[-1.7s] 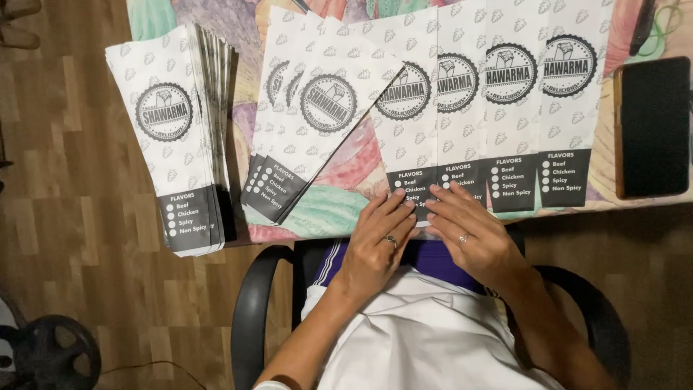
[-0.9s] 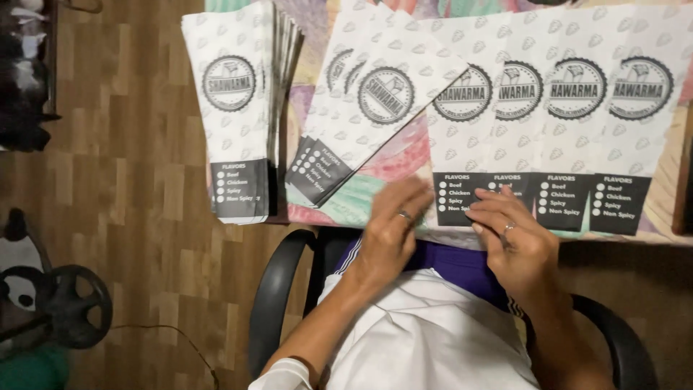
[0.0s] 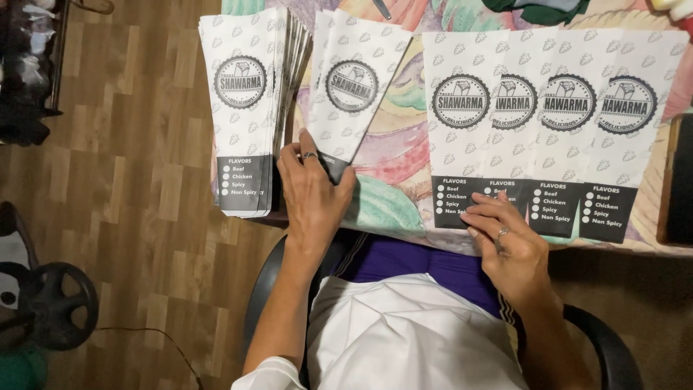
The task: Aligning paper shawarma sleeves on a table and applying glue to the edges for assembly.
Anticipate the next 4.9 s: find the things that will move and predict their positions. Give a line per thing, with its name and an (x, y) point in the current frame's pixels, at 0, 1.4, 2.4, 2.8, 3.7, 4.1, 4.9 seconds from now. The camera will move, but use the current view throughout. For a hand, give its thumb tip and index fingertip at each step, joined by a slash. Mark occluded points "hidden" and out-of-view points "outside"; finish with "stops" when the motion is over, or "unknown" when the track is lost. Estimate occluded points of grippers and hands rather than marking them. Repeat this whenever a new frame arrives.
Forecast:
white shawarma paper sleeve: (348, 100) (420, 125) (413, 116) stops
white shawarma paper sleeve: (321, 92) (321, 92) (321, 92) (321, 92) (360, 100) (383, 116) (369, 114)
left hand: (349, 172)/(302, 134) (421, 200)/(427, 173) (408, 227)/(409, 220) (405, 215)/(405, 213) (344, 175)/(338, 171) (378, 207)/(377, 185) (363, 223)/(366, 215)
right hand: (468, 224)/(460, 219) (471, 224)/(456, 215) (416, 227)/(417, 222) (419, 215)/(423, 217) (424, 218)/(422, 218) (424, 219)/(417, 217) (370, 225)/(373, 220)

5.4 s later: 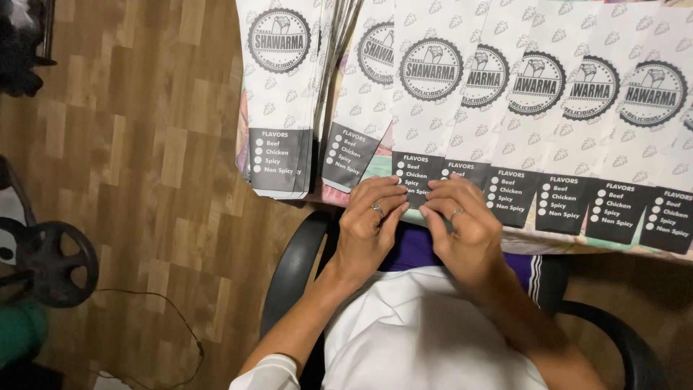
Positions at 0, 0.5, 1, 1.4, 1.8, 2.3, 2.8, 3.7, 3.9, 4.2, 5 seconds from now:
white shawarma paper sleeve: (371, 75) (370, 79) (376, 86) (377, 92) (380, 87) (385, 54) (395, 62) (283, 52) stops
white shawarma paper sleeve: hidden hidden hidden hidden hidden hidden (400, 80) (414, 88) (401, 87) (382, 89) (379, 89)
left hand: (410, 201)/(407, 200) (371, 186)/(359, 163) (378, 181)/(372, 181) (383, 189)/(367, 177) (369, 157)/(356, 148) (345, 139)/(334, 133) (349, 150)/(347, 146) (410, 198)/(414, 171) (397, 199)/(397, 172) (373, 202)/(373, 177) (363, 203)/(364, 193)
right hand: (419, 204)/(426, 207) (425, 204)/(425, 203) (424, 204)/(425, 205) (424, 205)/(425, 204) (426, 207)/(426, 207) (424, 206)/(424, 208) (423, 206)/(424, 207) (424, 207)/(424, 206) (424, 207)/(424, 207) (423, 207)/(423, 207) (368, 205)/(372, 201)

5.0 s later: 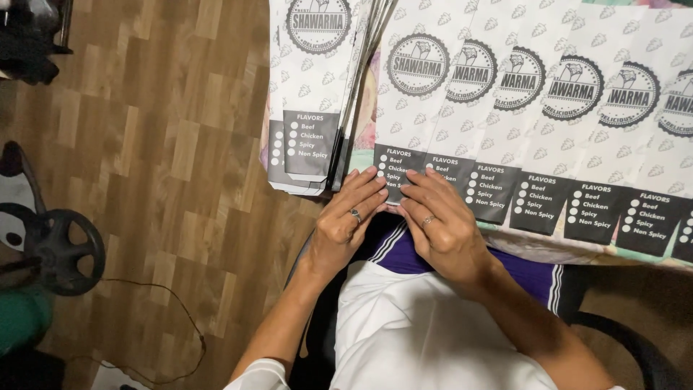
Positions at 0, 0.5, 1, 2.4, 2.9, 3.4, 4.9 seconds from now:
left hand: (390, 203)/(391, 193) (379, 190)/(388, 186) (479, 254)/(471, 241) (623, 368)/(623, 362) outside outside/(688, 237) (687, 252)/outside
right hand: (395, 205)/(400, 202) (402, 197)/(406, 196) (504, 175)/(508, 172) outside outside outside outside

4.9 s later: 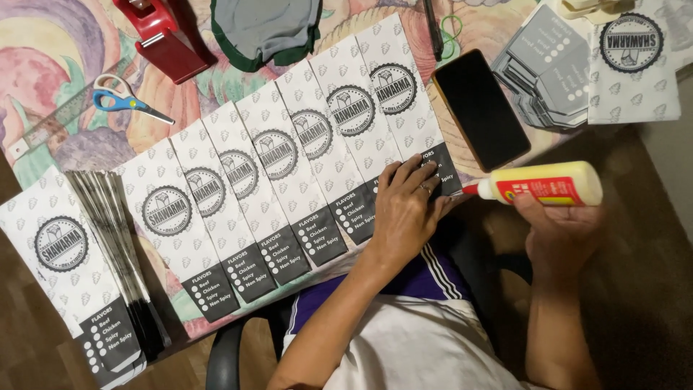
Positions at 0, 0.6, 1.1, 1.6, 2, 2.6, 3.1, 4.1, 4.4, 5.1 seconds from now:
yellow glue bottle with red tip: (540, 185) (528, 186) (536, 184) (483, 201) (440, 217) (457, 211) (461, 208) (412, 227) (411, 227) (427, 224)
left hand: (445, 197)/(438, 178) (459, 200)/(437, 185) (457, 202)/(438, 182) (399, 221)/(398, 202) (408, 234)/(398, 205) (399, 215)/(399, 201) (390, 223)/(397, 204) (368, 248)/(363, 229) (370, 252)/(363, 226) (366, 239)/(360, 225)
right hand: (518, 191)/(542, 182) (501, 190)/(519, 181) (515, 187)/(536, 178) (470, 205)/(488, 192) (431, 233)/(456, 204) (445, 215)/(461, 200) (449, 215)/(469, 197) (410, 239)/(433, 212) (414, 235)/(431, 214) (431, 222)/(446, 208)

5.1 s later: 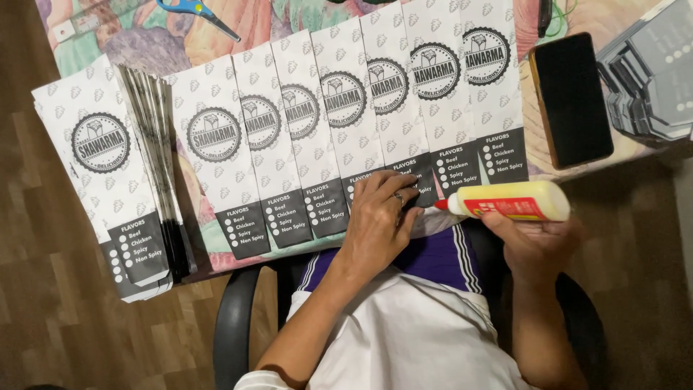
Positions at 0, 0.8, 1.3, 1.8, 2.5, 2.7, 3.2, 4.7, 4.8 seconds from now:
yellow glue bottle with red tip: (509, 202) (484, 203) (518, 198) (523, 202) (489, 203) (528, 196) (459, 208) (447, 211) (437, 212)
left hand: (419, 208)/(417, 192) (392, 211)/(416, 192) (395, 210)/(415, 191) (422, 207)/(412, 202) (398, 208)/(414, 198) (398, 211)/(412, 193) (375, 223)/(373, 206) (367, 215)/(373, 204) (358, 215)/(373, 209)
right hand: (487, 205)/(508, 195) (462, 209)/(479, 199) (498, 202)/(519, 198) (503, 203)/(525, 203) (467, 211)/(499, 194) (509, 200)/(527, 203) (441, 217)/(460, 204) (429, 221)/(452, 209) (420, 227)/(447, 207)

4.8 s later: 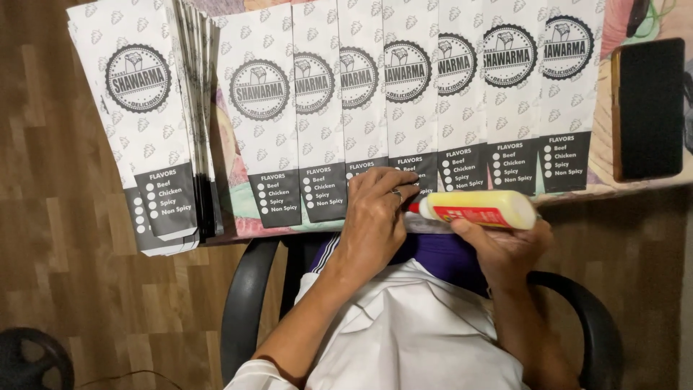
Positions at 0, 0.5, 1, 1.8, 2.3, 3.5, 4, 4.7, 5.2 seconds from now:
yellow glue bottle with red tip: (476, 209) (523, 207) (459, 204) (464, 204) (454, 204) (417, 197) (382, 206) (383, 198) (310, 203)
left hand: (400, 199)/(418, 195) (391, 208)/(417, 186) (369, 215)/(371, 195) (370, 211)/(369, 201) (348, 209)/(370, 199) (326, 226)/(322, 208) (310, 213)/(323, 209) (276, 217)/(278, 210) (274, 236)/(273, 210)
right hand: (455, 222)/(487, 205) (506, 209)/(528, 216) (441, 211)/(464, 206) (447, 219)/(474, 197) (435, 219)/(460, 202) (401, 217)/(419, 192) (365, 224)/(388, 198) (366, 221)/(386, 193) (307, 223)/(318, 201)

